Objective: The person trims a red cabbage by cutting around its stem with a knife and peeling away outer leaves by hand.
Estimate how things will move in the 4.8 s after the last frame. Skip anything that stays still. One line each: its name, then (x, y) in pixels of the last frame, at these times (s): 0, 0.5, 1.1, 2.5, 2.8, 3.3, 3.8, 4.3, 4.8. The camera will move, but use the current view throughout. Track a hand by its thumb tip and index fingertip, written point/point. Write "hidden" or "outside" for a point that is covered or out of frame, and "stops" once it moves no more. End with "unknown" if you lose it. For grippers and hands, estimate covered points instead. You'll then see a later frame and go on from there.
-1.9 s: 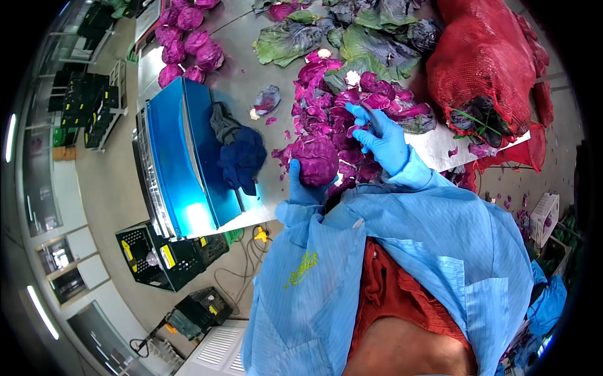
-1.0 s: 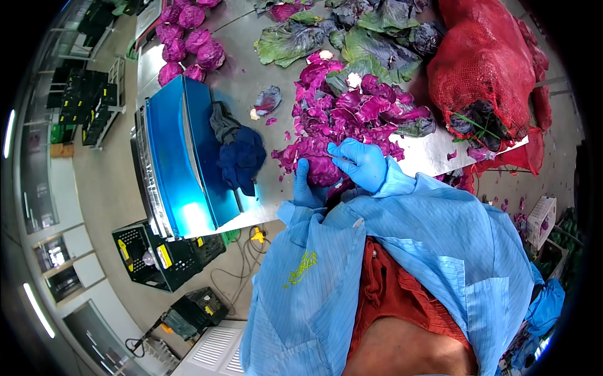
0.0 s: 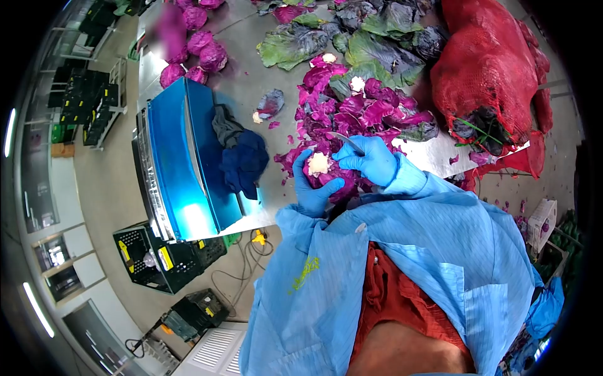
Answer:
red cabbage head: (332, 173) (338, 177) (347, 185) (334, 178) (336, 179) (340, 181) (335, 177) stops
curved knife: (350, 143) (355, 140) (363, 148) (353, 170) (356, 174) (358, 175) (360, 154) stops
left hand: (343, 184)/(310, 153) (348, 189)/(321, 152) (353, 198)/(334, 159) (330, 173)/(320, 157) (332, 174)/(323, 158) (332, 175)/(333, 158) (319, 167)/(330, 157) (331, 172)/(315, 159) (329, 172)/(311, 160)
right hand: (342, 163)/(340, 159) (350, 165)/(350, 167) (362, 175)/(360, 176) (351, 177)/(352, 173) (355, 179)/(353, 174) (357, 177)/(361, 173) (351, 177)/(346, 152) (348, 174)/(343, 160) (347, 170)/(348, 163)

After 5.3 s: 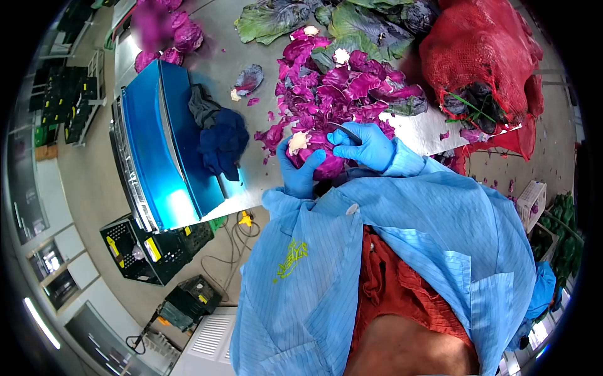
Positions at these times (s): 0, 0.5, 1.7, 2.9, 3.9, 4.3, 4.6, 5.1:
red cabbage head: (318, 156) (319, 156) (310, 148) (286, 156) (303, 157) (307, 161) (300, 158) (294, 162)
curved knife: (348, 133) (339, 148) (359, 118) (347, 105) (333, 154) (338, 143) (329, 148) (339, 187)
left hand: (321, 155)/(293, 137) (320, 152)/(293, 138) (283, 146)/(305, 129) (255, 162)/(290, 127) (268, 162)/(299, 138) (276, 163)/(306, 135) (270, 162)/(292, 134) (273, 168)/(291, 131)
right hand: (335, 152)/(334, 141) (336, 152)/(335, 145) (346, 125)/(341, 122) (335, 136)/(321, 121) (330, 150)/(313, 121) (335, 140)/(320, 126) (330, 151)/(312, 118) (329, 167)/(309, 140)

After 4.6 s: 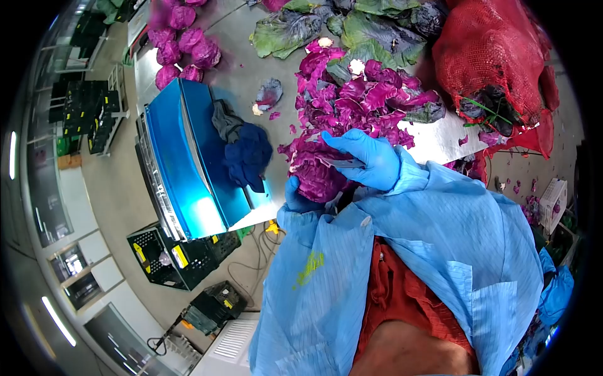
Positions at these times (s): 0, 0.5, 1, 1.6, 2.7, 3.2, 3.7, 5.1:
red cabbage head: (319, 174) (314, 177) (313, 175) (320, 177) (336, 177) (341, 180) (343, 182) (346, 180)
curved knife: (346, 164) (357, 200) (359, 198) (363, 197) (356, 154) (356, 150) (361, 146) (359, 189)
left hand: (291, 178)/(312, 149) (294, 184)/(310, 147) (294, 183)/(311, 146) (298, 182)/(311, 146) (320, 175)/(329, 147) (330, 176)/(330, 151) (332, 177)/(336, 154) (342, 175)/(346, 156)
right hand: (348, 167)/(328, 136) (347, 181)/(327, 157) (345, 181)/(327, 152) (356, 178)/(337, 157) (343, 171)/(328, 140) (353, 170)/(339, 148) (356, 163)/(346, 150) (360, 174)/(345, 164)

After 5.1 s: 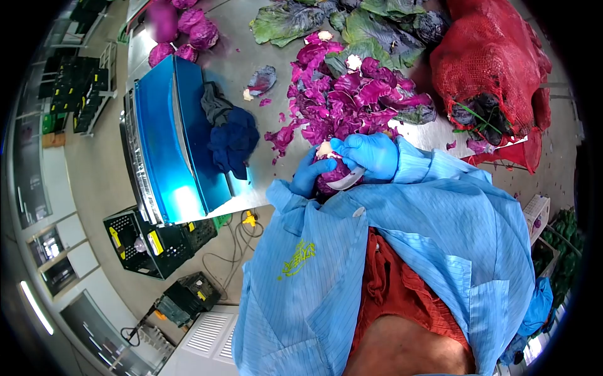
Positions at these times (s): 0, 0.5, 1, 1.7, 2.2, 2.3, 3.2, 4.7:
curved knife: (348, 180) (352, 164) (363, 117) (354, 136) (345, 135) (346, 134) (345, 133) (354, 153)
left hand: (332, 163)/(337, 146) (334, 163)/(335, 143) (326, 166)/(327, 141) (312, 157)/(329, 136) (316, 158)/(337, 141) (318, 159)/(338, 142) (318, 159)/(329, 136) (329, 164)/(346, 143)
right hand: (350, 165)/(336, 153) (346, 155)/(347, 149) (358, 133)/(352, 125) (351, 154)/(352, 141) (340, 160)/(334, 132) (344, 160)/(336, 135) (364, 148)/(357, 141) (363, 160)/(369, 167)

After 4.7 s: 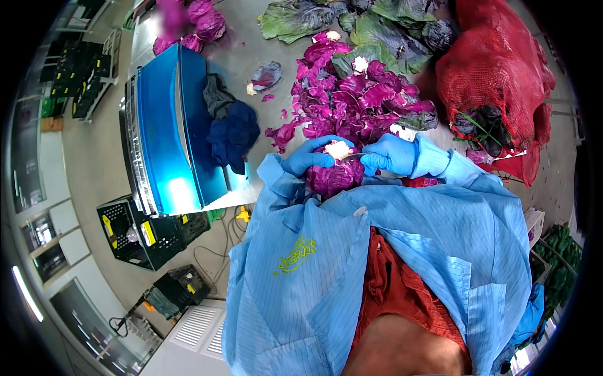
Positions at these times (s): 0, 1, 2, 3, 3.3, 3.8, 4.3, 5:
curved knife: (356, 155) (349, 130) (366, 125) (355, 153) (360, 150) (359, 139) (351, 135) (345, 137)
left hand: (331, 164)/(348, 144) (331, 152)/(340, 138) (325, 154)/(329, 141) (329, 158)/(328, 144) (331, 158)/(330, 144) (335, 162)/(328, 145) (341, 163)/(329, 145) (344, 163)/(329, 145)
right hand: (365, 162)/(370, 169) (346, 159)/(356, 141) (354, 139)/(352, 127) (352, 159)/(347, 142) (356, 151)/(351, 142) (352, 154)/(354, 147) (352, 157)/(352, 149) (355, 161)/(352, 154)

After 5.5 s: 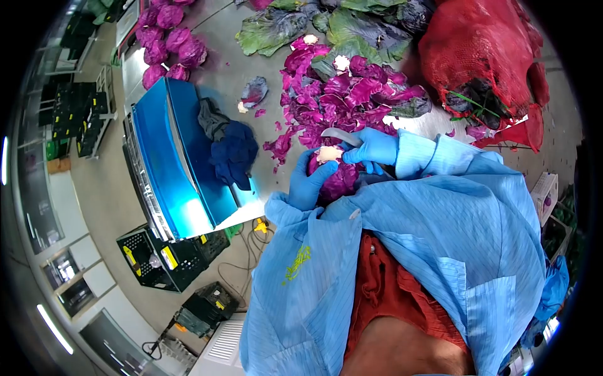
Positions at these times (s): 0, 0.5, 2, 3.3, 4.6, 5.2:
curved knife: (343, 135) (335, 139) (341, 151) (351, 160) (338, 141) (352, 136)
left hand: (333, 166)/(322, 150) (334, 164)/(324, 149) (299, 152)/(318, 141) (308, 162)/(319, 147) (324, 166)/(317, 149) (319, 165)/(316, 149)
right hand: (346, 158)/(344, 152) (345, 159)/(346, 157) (352, 158)/(352, 145) (356, 169)/(353, 158) (345, 157)/(345, 144) (342, 154)/(338, 139)

